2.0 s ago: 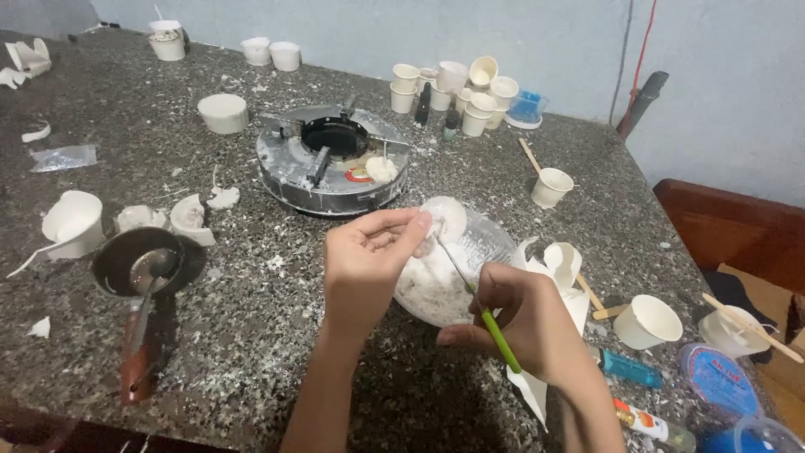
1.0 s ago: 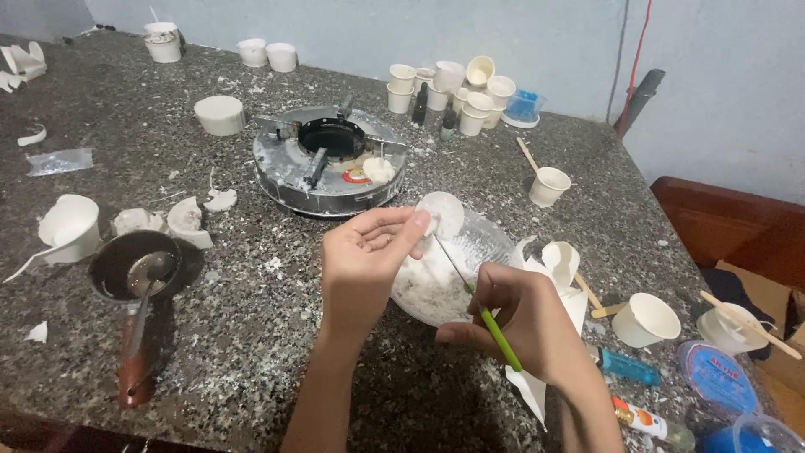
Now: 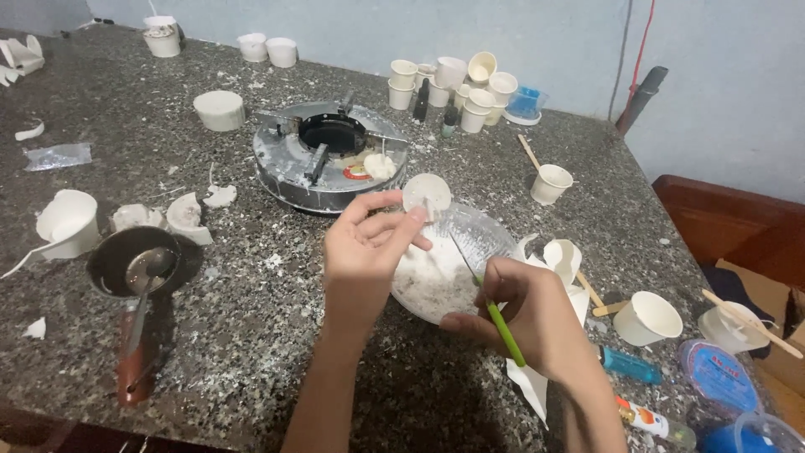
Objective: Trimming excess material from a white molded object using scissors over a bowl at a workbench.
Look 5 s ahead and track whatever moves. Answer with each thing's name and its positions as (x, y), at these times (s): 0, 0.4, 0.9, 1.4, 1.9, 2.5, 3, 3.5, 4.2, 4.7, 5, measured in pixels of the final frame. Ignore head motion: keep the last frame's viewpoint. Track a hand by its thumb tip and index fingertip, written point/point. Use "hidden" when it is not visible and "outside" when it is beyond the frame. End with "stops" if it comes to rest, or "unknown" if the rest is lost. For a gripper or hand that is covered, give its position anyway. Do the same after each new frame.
green-handled scissors: (487, 297) (485, 294) (490, 289) (484, 287) (487, 285) (493, 278) (489, 286) (486, 289) (494, 287) (483, 290) (480, 292)
white molded wax disc with wick: (426, 196) (434, 200) (438, 210) (424, 202) (437, 208) (429, 200) (441, 207) (437, 207) (435, 202) (440, 209) (428, 205)
left hand: (424, 214)/(409, 199) (432, 218)/(427, 218) (443, 231)/(435, 251) (429, 220)/(437, 243) (444, 227)/(442, 262) (436, 222)/(437, 252) (448, 230)/(447, 261) (445, 229)/(443, 262) (437, 221)/(444, 245) (438, 224)/(436, 257) (426, 222)/(427, 255)
right hand: (442, 322)/(491, 314) (440, 322)/(494, 313) (443, 316)/(500, 310) (443, 318)/(496, 309) (442, 317)/(498, 308) (448, 297)/(500, 301) (443, 308)/(512, 304) (442, 316)/(510, 307) (445, 313)/(508, 303) (440, 319)/(504, 311) (439, 322)/(501, 309)

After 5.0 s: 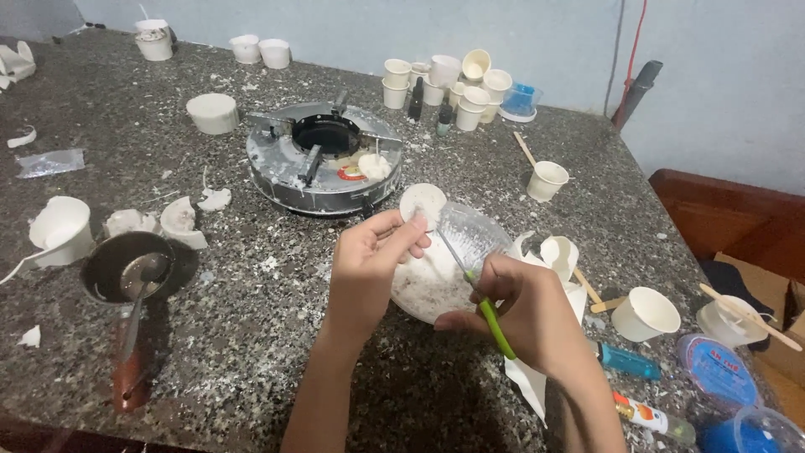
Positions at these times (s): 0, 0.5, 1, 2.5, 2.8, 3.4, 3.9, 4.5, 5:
green-handled scissors: (477, 291) (483, 303) (477, 311) (478, 295) (483, 285) (480, 281) (475, 286) (472, 281) (482, 276)
white molded wax disc with wick: (423, 205) (435, 220) (427, 239) (442, 210) (443, 200) (429, 197) (423, 202) (427, 213) (438, 220)
left hand: (421, 222)/(423, 255) (421, 228)/(419, 260) (412, 227)/(405, 266) (430, 219)/(431, 252) (440, 219)/(432, 259) (433, 224)/(439, 244) (422, 223)/(425, 247) (430, 233)/(414, 194) (441, 235)/(428, 203)
right hand: (436, 322)/(498, 308) (441, 339)/(498, 328) (445, 357)/(493, 335) (437, 323)/(493, 311) (440, 317)/(496, 308) (438, 306)/(495, 301) (432, 315)/(493, 306) (430, 307)/(500, 297) (433, 298)/(505, 295)

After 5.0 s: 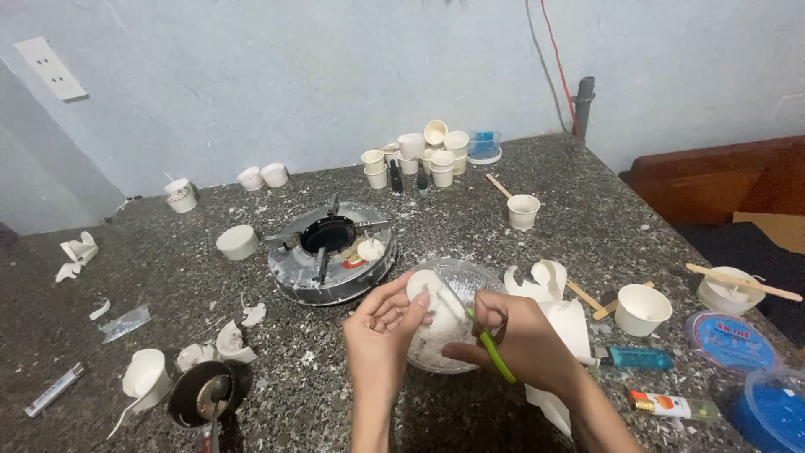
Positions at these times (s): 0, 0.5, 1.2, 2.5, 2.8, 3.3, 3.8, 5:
left hand: (429, 300)/(414, 276) (442, 308)/(427, 279) (432, 307)/(413, 279) (435, 302)/(423, 285) (432, 302)/(419, 285) (432, 304)/(422, 285) (426, 308)/(416, 285) (412, 300)/(406, 270)
right hand: (442, 352)/(499, 332) (438, 350)/(488, 336) (436, 356)/(491, 337) (436, 358)/(491, 338) (436, 360)/(497, 335) (433, 359)/(483, 343) (431, 365)/(478, 346) (439, 359)/(495, 338)

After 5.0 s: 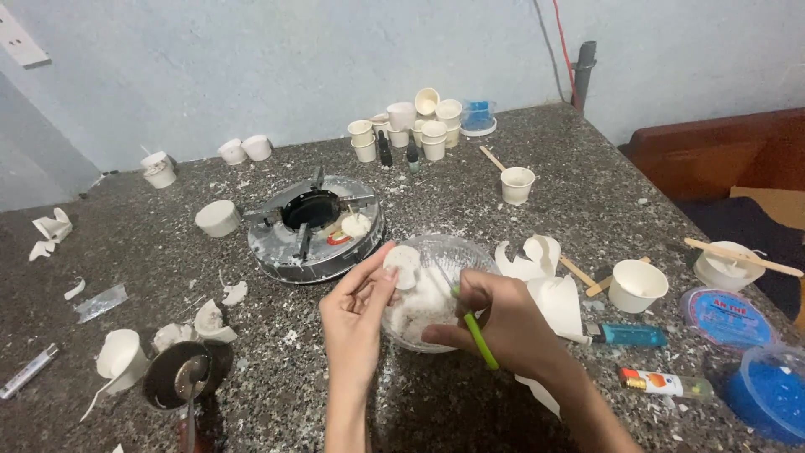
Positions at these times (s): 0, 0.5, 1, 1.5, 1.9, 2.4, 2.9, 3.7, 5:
white molded wax disc with wick: (401, 266) (408, 271) (387, 273) (403, 273) (404, 273) (404, 274) (409, 280) (410, 273) (406, 269)
left hand: (395, 276)/(390, 244) (401, 277)/(397, 248) (377, 274)/(380, 250) (394, 273)/(392, 247) (393, 271)/(394, 246) (392, 272)/(387, 242) (393, 273)/(399, 256) (396, 266)/(396, 248) (392, 267)/(390, 250)
right hand: (424, 337)/(483, 315) (419, 348)/(472, 322) (420, 347)/(475, 319) (419, 353)/(473, 322) (421, 350)/(479, 321) (425, 344)/(485, 315) (424, 351)/(482, 320) (423, 359)/(472, 333) (426, 353)/(470, 329)

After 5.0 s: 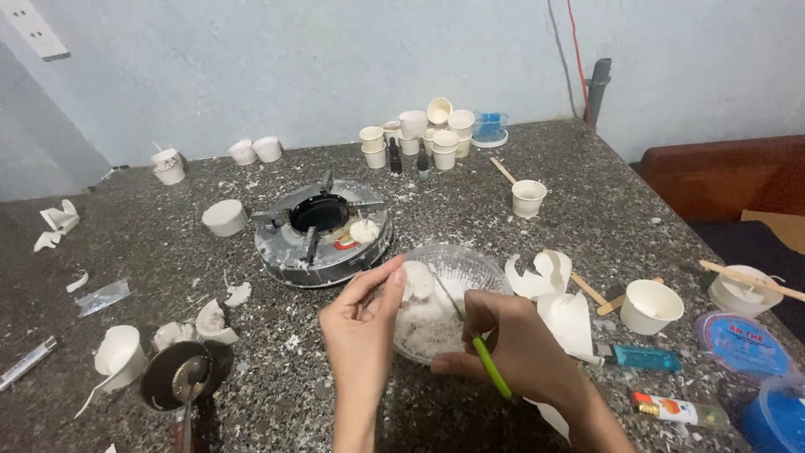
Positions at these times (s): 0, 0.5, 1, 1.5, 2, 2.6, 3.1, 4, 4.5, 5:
green-handled scissors: (470, 330) (468, 328) (464, 329) (462, 329) (470, 328) (459, 304) (469, 289) (463, 285) (458, 296) (455, 301)
left hand: (402, 276)/(400, 259) (413, 281)/(410, 262) (408, 283)/(411, 267) (406, 285)/(408, 267) (401, 286)/(406, 271) (407, 275)/(413, 278) (390, 274)/(408, 273) (386, 274)/(387, 255) (391, 273)/(402, 267) (402, 277)/(410, 268)
right hand: (433, 367)/(479, 344) (428, 372)/(485, 343) (425, 373)/(489, 340) (425, 376)/(481, 343) (445, 383)/(493, 344) (442, 338)/(475, 303) (458, 315)/(459, 281) (455, 316)/(451, 283) (439, 326)/(454, 285) (437, 339)/(447, 298)

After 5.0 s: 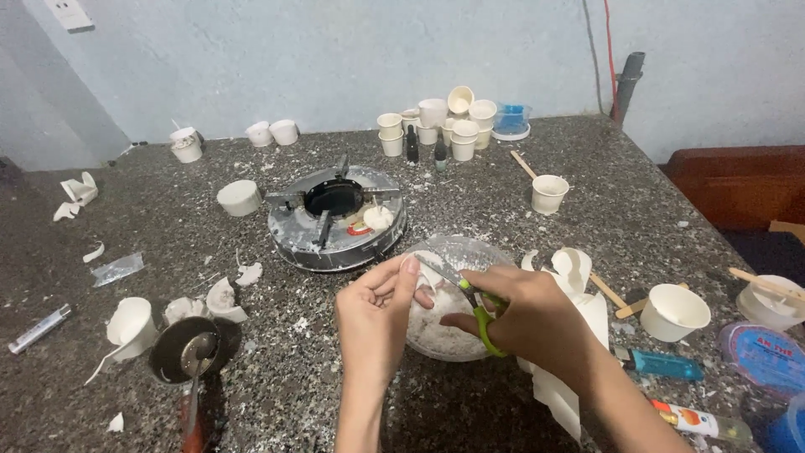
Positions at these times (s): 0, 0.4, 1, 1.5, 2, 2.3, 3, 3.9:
green-handled scissors: (468, 291) (466, 294) (472, 299) (477, 302) (471, 299) (473, 305) stops
white molded wax disc with wick: (425, 268) (415, 267) (423, 276) (426, 274) (429, 283) (423, 290) (422, 291) (421, 285)
left hand: (416, 263)/(424, 255) (403, 263)/(411, 256) (415, 271)/(425, 262) (415, 271)/(423, 256) (421, 276)/(437, 270) (415, 281)/(429, 273) (411, 288)/(426, 270) (408, 287)/(418, 269)
right hand: (447, 329)/(460, 288) (452, 343)/(463, 305) (458, 339)/(466, 302) (455, 348)/(451, 317) (454, 341)/(470, 321) (460, 354)/(462, 311) (478, 344)/(463, 304) (470, 348)/(457, 302)

